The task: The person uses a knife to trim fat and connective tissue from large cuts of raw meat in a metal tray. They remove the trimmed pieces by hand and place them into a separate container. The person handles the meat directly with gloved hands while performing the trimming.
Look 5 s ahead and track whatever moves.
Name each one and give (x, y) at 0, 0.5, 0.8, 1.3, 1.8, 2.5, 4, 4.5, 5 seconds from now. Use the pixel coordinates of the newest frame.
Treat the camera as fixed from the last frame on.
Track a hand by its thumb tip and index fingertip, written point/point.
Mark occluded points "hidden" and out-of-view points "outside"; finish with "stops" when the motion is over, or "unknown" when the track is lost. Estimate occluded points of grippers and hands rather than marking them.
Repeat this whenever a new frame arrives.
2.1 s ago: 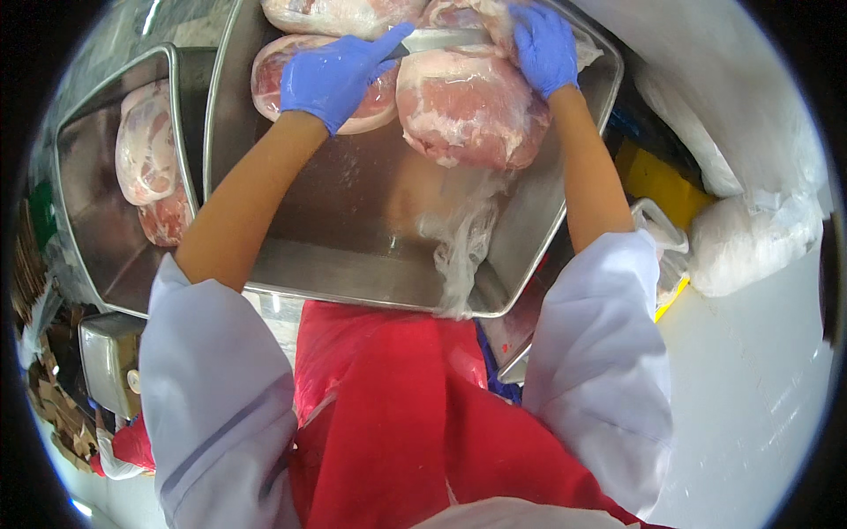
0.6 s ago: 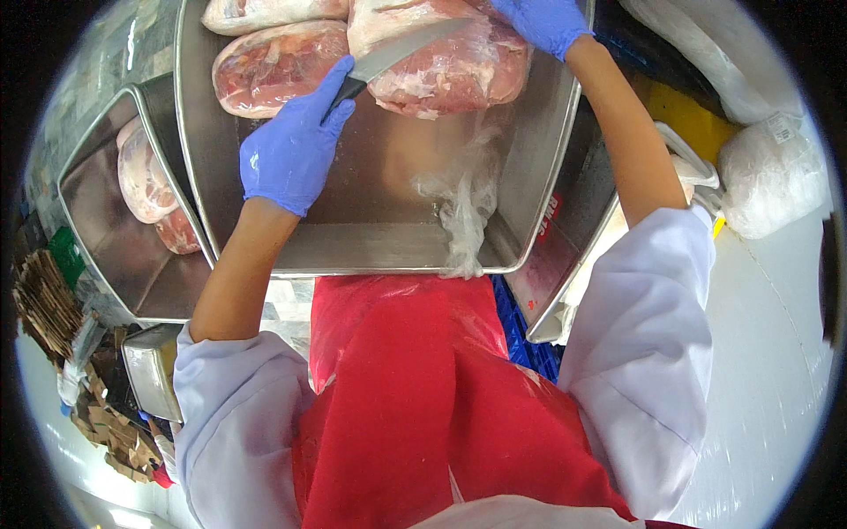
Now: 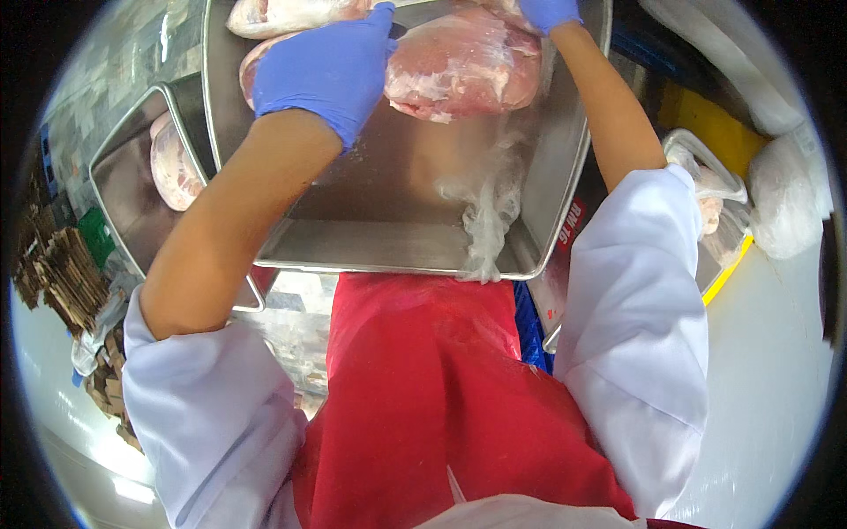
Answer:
black-handled knife: (413, 16) (404, 45) (398, 36) (401, 10) (406, 16) (407, 37) (408, 50) (387, 42) (386, 60)
large raw meat cut: (463, 48) (461, 47) (455, 46) (453, 46) (463, 46) (482, 45) (455, 43) stops
left hand: (387, 49)/(383, 17) (386, 88)/(384, 50) (373, 75)/(372, 34) (371, 30)/(340, 20) (391, 34)/(347, 39) (385, 61)/(356, 60) (381, 88)/(374, 48) (360, 87)/(340, 48) (369, 110)/(345, 85)
right hand: outside outside outside outside outside outside (540, 50)/(533, 51) (525, 5)/outside (503, 0)/outside

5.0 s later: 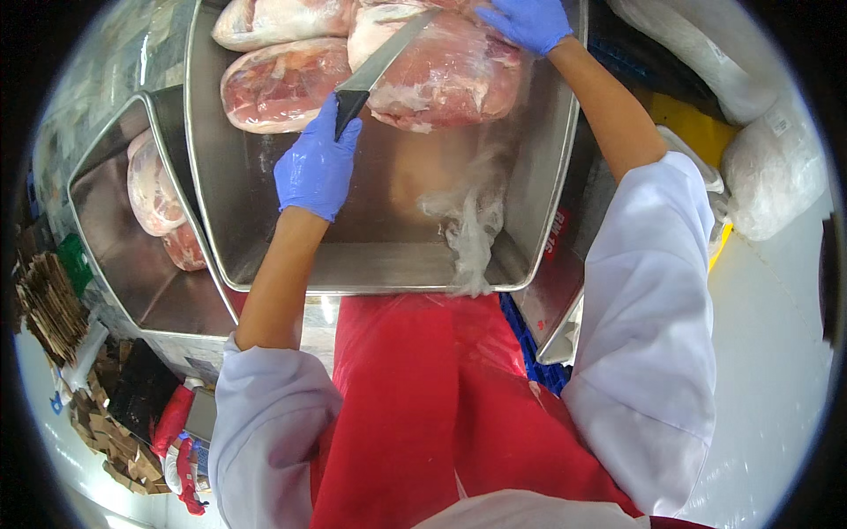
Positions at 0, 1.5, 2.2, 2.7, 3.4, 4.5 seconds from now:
black-handled knife: (371, 71) (375, 49) (379, 54) (362, 60) (391, 39) (379, 36)
translucent plastic wrap: hidden hidden (504, 28) (504, 53) (503, 94) hidden
left hand: (354, 121)/(329, 98) (350, 87)/(333, 58) (354, 98)/(339, 66) (329, 97)/(312, 68) (368, 65)/(339, 46) (331, 68)/(322, 44)
right hand: (484, 12)/(503, 11) outside/(522, 11) outside/(532, 9) (536, 11)/(539, 1) (507, 24)/(511, 14) outside

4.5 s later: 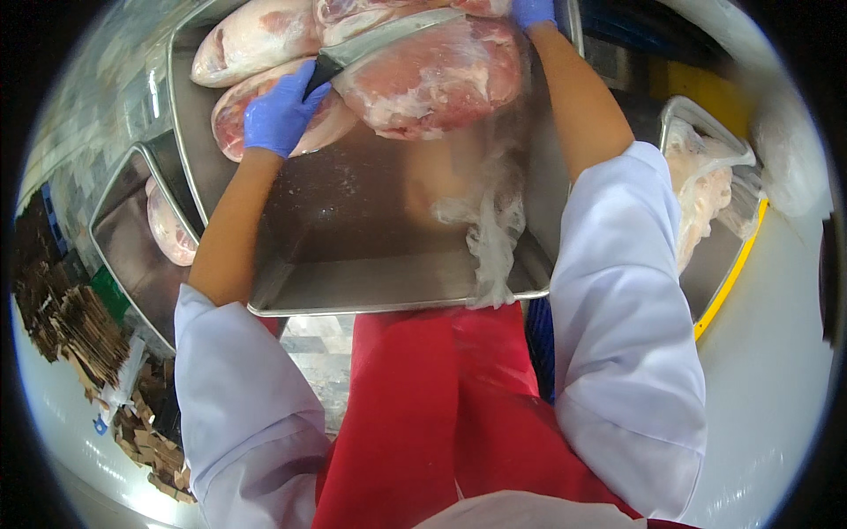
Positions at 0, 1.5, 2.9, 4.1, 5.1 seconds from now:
black-handled knife: (364, 45) (381, 101) (327, 87) (377, 42) (398, 45)
large raw meat cut: (423, 56) (433, 50) (436, 52) (419, 57) (455, 38)
translucent plastic wrap: hidden (529, 9) hidden (532, 20) (563, 10)
left hand: (321, 87)/(308, 64) (346, 157)/(327, 131) (304, 141)/(285, 123) (372, 67)/(335, 71) (382, 83)/(358, 69)
right hand: outside (519, 27)/(512, 35) outside (536, 31)/(552, 40) (559, 32)/(571, 42)

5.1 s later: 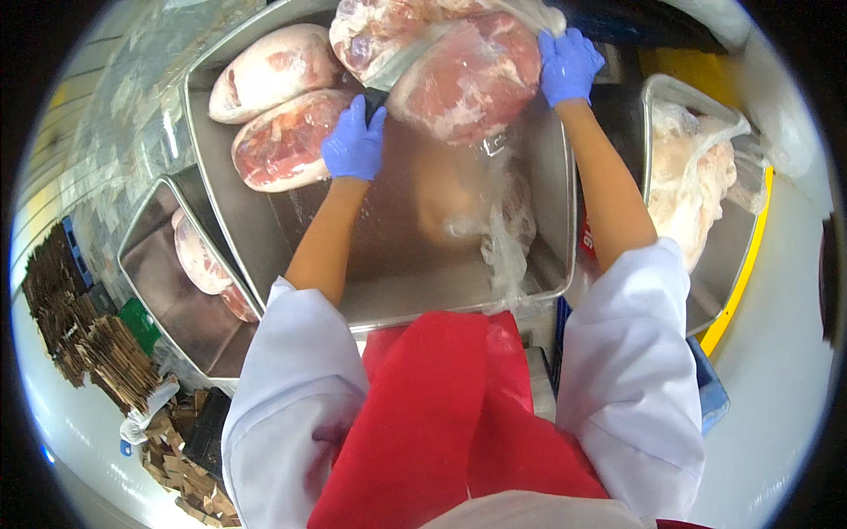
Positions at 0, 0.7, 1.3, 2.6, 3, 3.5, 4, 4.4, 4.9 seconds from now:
black-handled knife: (392, 73) (380, 56) hidden (407, 54) (430, 57) (394, 55) (286, 141) (294, 149) (332, 142)
large raw meat cut: (443, 60) (429, 56) (383, 82) (398, 84) (408, 89) (423, 69) (405, 66) (414, 70) (417, 69)
translucent plastic wrap: (536, 16) (518, 18) (494, 55) (498, 64) (501, 66) (508, 75) (483, 5) (529, 8) (517, 8)
left hand: (381, 109)/(359, 99) (362, 84)/(338, 76) outside (381, 72)/(395, 48) (414, 66)/(423, 42) (343, 83)/(348, 58) (260, 193)/(272, 164) (268, 208)/(274, 179) (301, 219)/(301, 192)
right hand: (537, 38)/(552, 46) (484, 45)/(520, 40) (464, 71)/(476, 82) (470, 76)/(485, 81) (488, 76)/(492, 79) outside outside (545, 15)/(550, 6) (527, 29)/(507, 23)

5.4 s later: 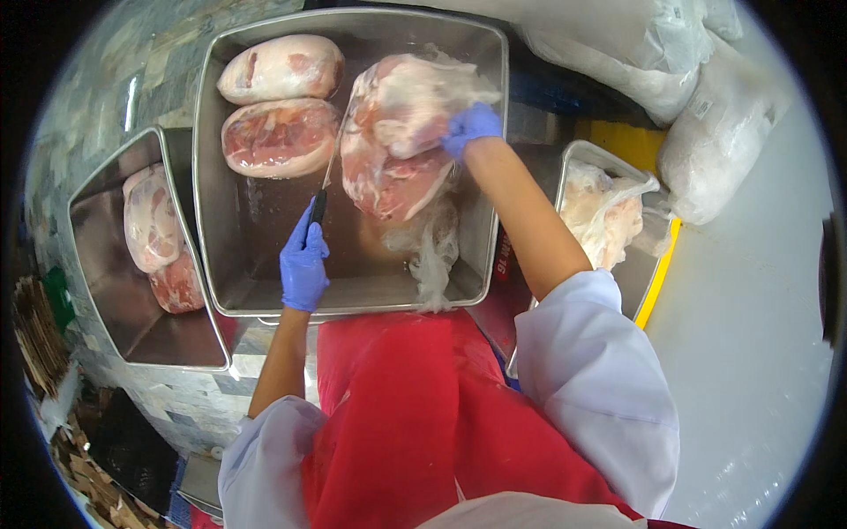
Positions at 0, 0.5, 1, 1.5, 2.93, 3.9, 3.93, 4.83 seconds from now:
black-handled knife: (330, 169) (310, 205) (302, 254) (296, 263) (273, 243) (254, 310) (254, 310) (259, 332)
large raw meat cut: (401, 132) (349, 202) (311, 218) (306, 218) (289, 217) (297, 230) (297, 231) (350, 240)
translucent plastic wrap: (453, 90) (357, 122) (371, 142) (372, 133) (402, 158) (378, 196) (382, 199) (477, 221)
left hand: (314, 224)/(310, 204) (312, 264)/(301, 249) (304, 317)/(297, 302) (299, 319)/(292, 304) (260, 283)/(250, 253) (258, 356)/(240, 337) (258, 357)/(240, 338) (267, 381)/(250, 366)
right hand: (464, 93)/(451, 103) (374, 95)/(374, 103) (403, 102)/(375, 105) (389, 178)/(385, 141) (402, 147)/(416, 138) (394, 197)/(400, 205) (400, 197)/(406, 207) (525, 176)/(515, 187)

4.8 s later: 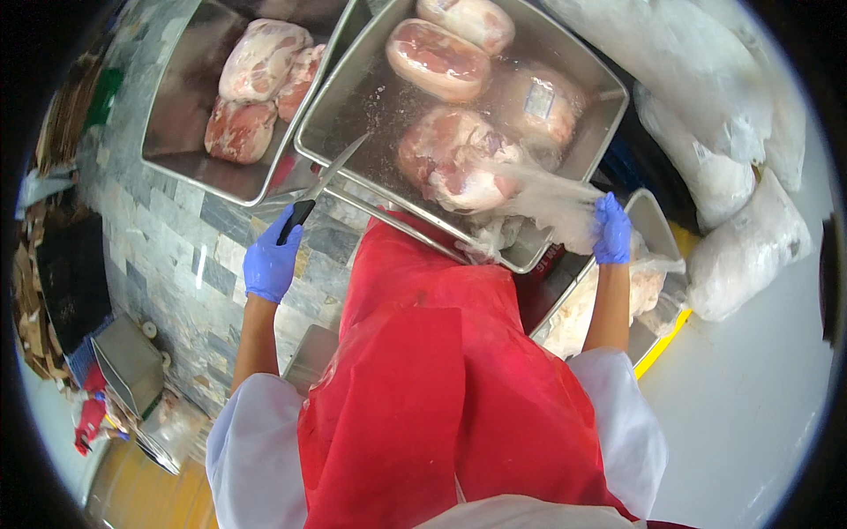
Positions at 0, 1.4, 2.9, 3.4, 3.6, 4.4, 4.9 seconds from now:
black-handled knife: (326, 179) (352, 173) (463, 153) (469, 186) (471, 173) (490, 186) (542, 194)
large raw meat cut: (457, 159) (461, 175) (495, 181) (490, 174) (493, 173) stops
translucent plastic wrap: (559, 205) (538, 172) (556, 204) (542, 206) (546, 212) (536, 251) (508, 247)
left hand: (297, 227)/(288, 206) (313, 213)/(309, 193) (464, 200)/(461, 215) (495, 213)/(498, 216) (501, 212)/(504, 218) (502, 233)/(495, 241) (524, 230)/(504, 222)
right hand: (607, 192)/(595, 198) (534, 180)/(522, 169) (571, 224)/(567, 214) (555, 222)/(550, 211) (569, 230)/(562, 218) (557, 279)/(547, 264) (500, 268)/(483, 285)

